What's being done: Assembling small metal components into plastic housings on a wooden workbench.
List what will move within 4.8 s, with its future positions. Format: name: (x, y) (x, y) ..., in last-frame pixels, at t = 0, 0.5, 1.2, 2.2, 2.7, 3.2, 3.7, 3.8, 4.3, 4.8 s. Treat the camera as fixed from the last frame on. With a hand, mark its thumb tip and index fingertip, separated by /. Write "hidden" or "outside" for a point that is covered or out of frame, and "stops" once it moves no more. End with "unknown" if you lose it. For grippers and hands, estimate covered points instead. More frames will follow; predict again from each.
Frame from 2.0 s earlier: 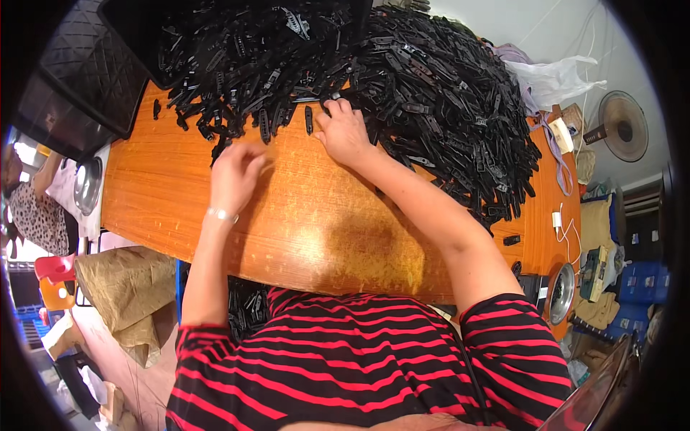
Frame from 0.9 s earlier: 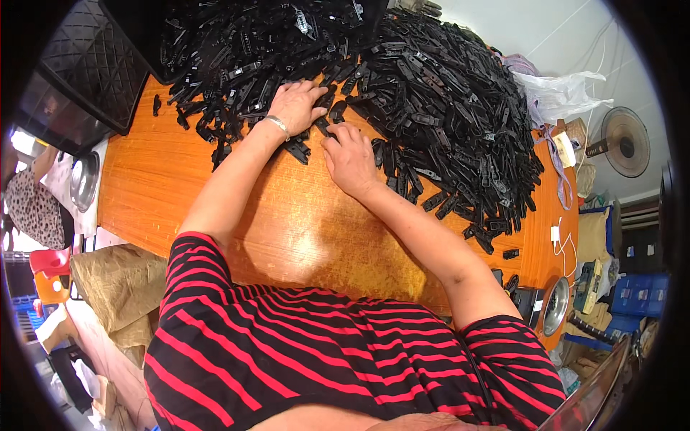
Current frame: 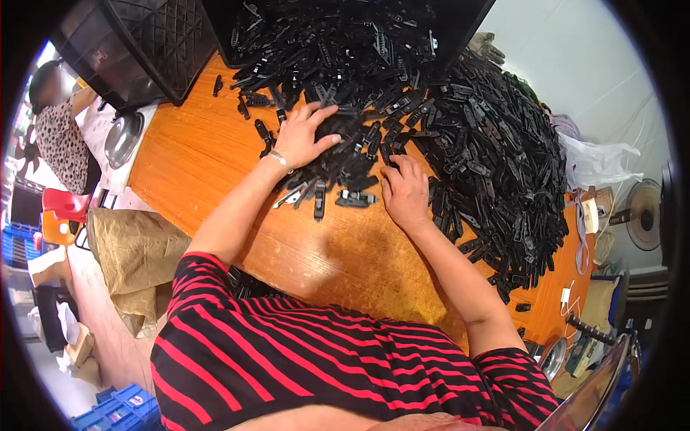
black plastic housing: hidden hidden hidden (354, 217) (360, 221) (353, 241) (351, 240) (351, 241) (349, 240) (347, 237)
slotted dark metal insert: hidden hidden hidden hidden hidden (355, 209) (354, 230) (352, 232) (349, 235) (347, 231)
left hand: (334, 134)/(332, 106) (254, 18)/(239, 13) (325, 69)/(312, 60) (314, 192)/(316, 170) (347, 223)/(349, 214) (335, 234)/(337, 226) (344, 225)/(342, 222) (342, 230)/(339, 228) (340, 231)/(332, 232) (338, 229)/(319, 227)
right hand: (387, 179)/(387, 170) (390, 190)/(390, 180) (386, 181)/(387, 173) (409, 191)/(408, 185) (402, 194)/(401, 185) (368, 214)/(371, 205) (365, 229)/(364, 227) (364, 230)/(364, 230) (358, 230)/(363, 230) (353, 228)/(367, 235)

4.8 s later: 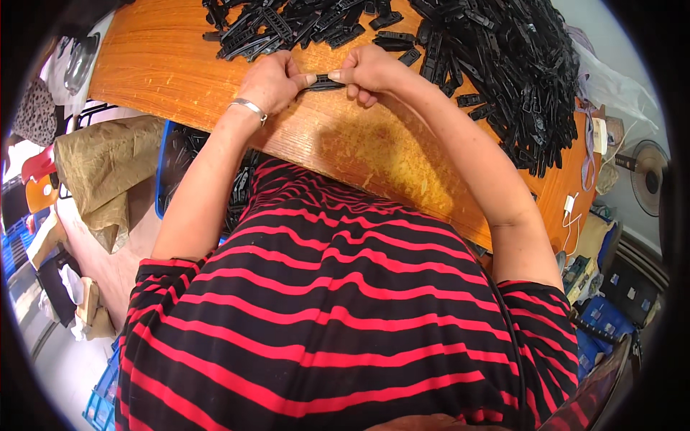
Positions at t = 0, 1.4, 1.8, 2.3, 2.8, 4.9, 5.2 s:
black plastic housing: (321, 85) (323, 91) (318, 94) (326, 95) (325, 96) (327, 104) (327, 104)
slotted dark metal insert: hidden hidden (300, 73) (327, 86) (325, 90) hidden hidden
left hand: (312, 79)/(290, 80) (287, 60)/(278, 50) (292, 81)/(292, 68) (309, 80)/(306, 74) (313, 89)/(304, 88) (307, 55)/(297, 38) (319, 65)/(312, 66)
right hand: (329, 75)/(345, 82) (340, 94)/(340, 88) (329, 86)/(331, 81) (342, 84)/(345, 85) (336, 87)/(348, 89) (346, 56)/(339, 56) (339, 55)/(350, 58)

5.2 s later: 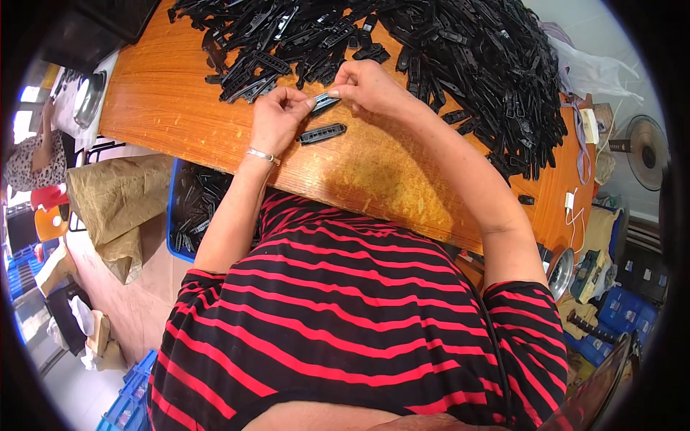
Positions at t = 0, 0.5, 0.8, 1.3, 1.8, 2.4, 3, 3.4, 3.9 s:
black plastic housing: (321, 107) (323, 107) (323, 106) (328, 107) (326, 108) (330, 124) stops
black plastic housing: hidden hidden hidden hidden hidden hidden (391, 86) (357, 83) (339, 106)
slotted dark metal insert: hidden hidden hidden hidden hidden hidden (301, 82) (302, 92) (318, 93)
left hand: (312, 101)/(307, 102) (315, 104)/(305, 109) (316, 104)/(305, 110) (318, 102)/(307, 108) (316, 108)/(303, 113) (309, 109)/(301, 109) (298, 91)/(288, 86) (291, 104)/(285, 99) (301, 100)/(302, 95)
right hand: (330, 90)/(341, 91) (329, 95)/(343, 96) (329, 95)/(347, 99) (329, 94)/(349, 98) (330, 98)/(346, 100) (346, 114)/(363, 113) (392, 102)/(406, 85) (358, 96)/(360, 73) (349, 105)/(353, 97)

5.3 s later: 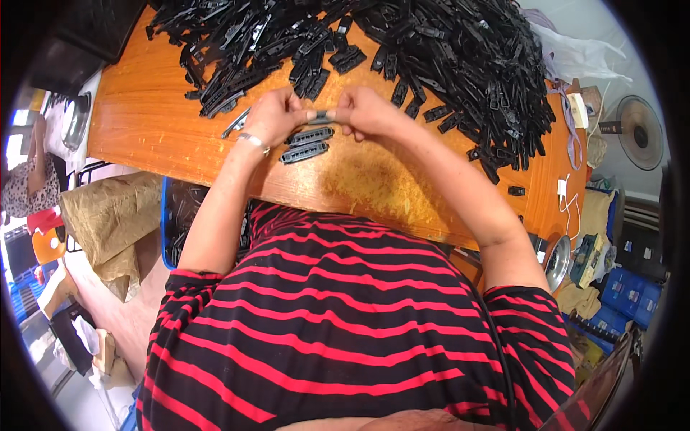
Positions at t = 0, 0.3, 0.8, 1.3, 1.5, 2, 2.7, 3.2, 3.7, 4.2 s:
black plastic housing: hidden (346, 64) (334, 96) (328, 101) (326, 103) (320, 108) stops
slotted dark metal insert: hidden hidden (301, 79) (299, 74) (297, 70) (320, 99) (321, 103) (317, 100) (320, 98) hidden
left hand: (310, 112)/(292, 113) (297, 88)/(287, 79) (292, 80)/(284, 71) (302, 95)/(295, 90) (319, 92)/(314, 87) (305, 92)/(301, 92) (308, 100)/(299, 103) (306, 97)/(297, 99) (308, 98)/(299, 100) (310, 102)/(297, 104)
right hand: (329, 113)/(342, 116) (352, 75)/(357, 69) (343, 99)/(348, 91) (308, 90)/(306, 85) (319, 75)/(312, 73) (333, 93)/(333, 98) (330, 97)/(339, 101) (327, 95)/(335, 97) (330, 94)/(338, 99) (331, 103)/(344, 106)

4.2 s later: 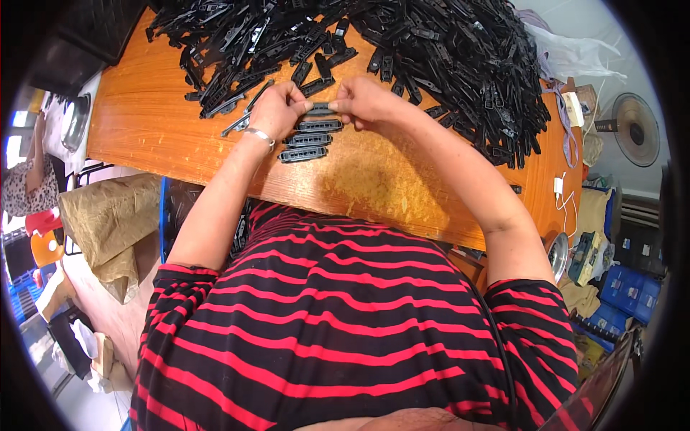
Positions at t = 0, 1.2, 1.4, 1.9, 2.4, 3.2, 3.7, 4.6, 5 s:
black plastic housing: (317, 86) (317, 86) (322, 97) (320, 94) (320, 102) hidden hidden hidden hidden
left hand: (308, 104)/(296, 106) (311, 79)/(307, 78) (312, 79)/(307, 82) (309, 85)/(300, 89) (320, 95)/(306, 90) (321, 156)/(327, 119) (211, 238)/(195, 216) (213, 231)/(197, 224) (228, 131)/(214, 106)
right hand: (329, 105)/(342, 107) (332, 90)/(334, 87) (330, 83)/(333, 84) (327, 88)/(334, 87) (338, 94)/(342, 89) (327, 122)/(328, 116) (223, 220)/(213, 200) outside (442, 394)/(411, 405)

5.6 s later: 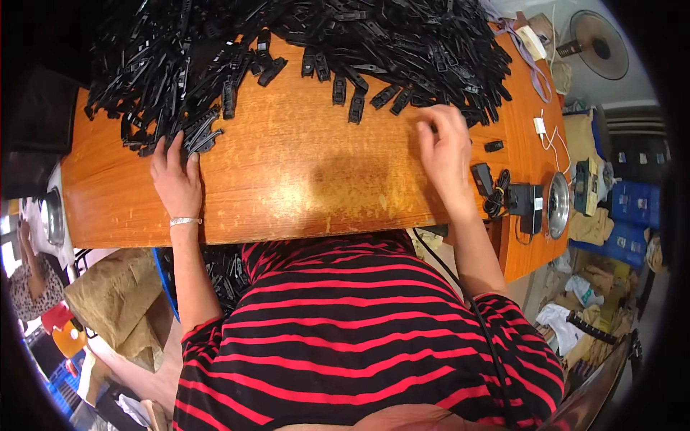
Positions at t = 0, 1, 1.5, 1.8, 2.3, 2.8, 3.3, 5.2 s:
slotted dark metal insert: hidden hidden hidden hidden (216, 151) (215, 151) (221, 164) (235, 188)
black plastic housing: hidden hidden hidden hidden (304, 155) (241, 155) hidden (237, 192)
bunch of black plastic housings: hidden (463, 119) (403, 99) (335, 102) (305, 113) stops
left hand: (191, 153)/(179, 132) (184, 152)/(172, 133) (186, 153)/(174, 133) (190, 159)/(178, 144) (204, 173)/(197, 170) (211, 161)/(204, 161) (230, 180)/(223, 177) (217, 187)/(211, 194)
right hand: (421, 125)/(420, 110) (459, 119)/(470, 111) (399, 107)/(417, 88) (335, 115)/(338, 89) (317, 156)/(318, 148) (264, 168)/(266, 161) (240, 180)/(233, 161) (247, 179)/(259, 171)

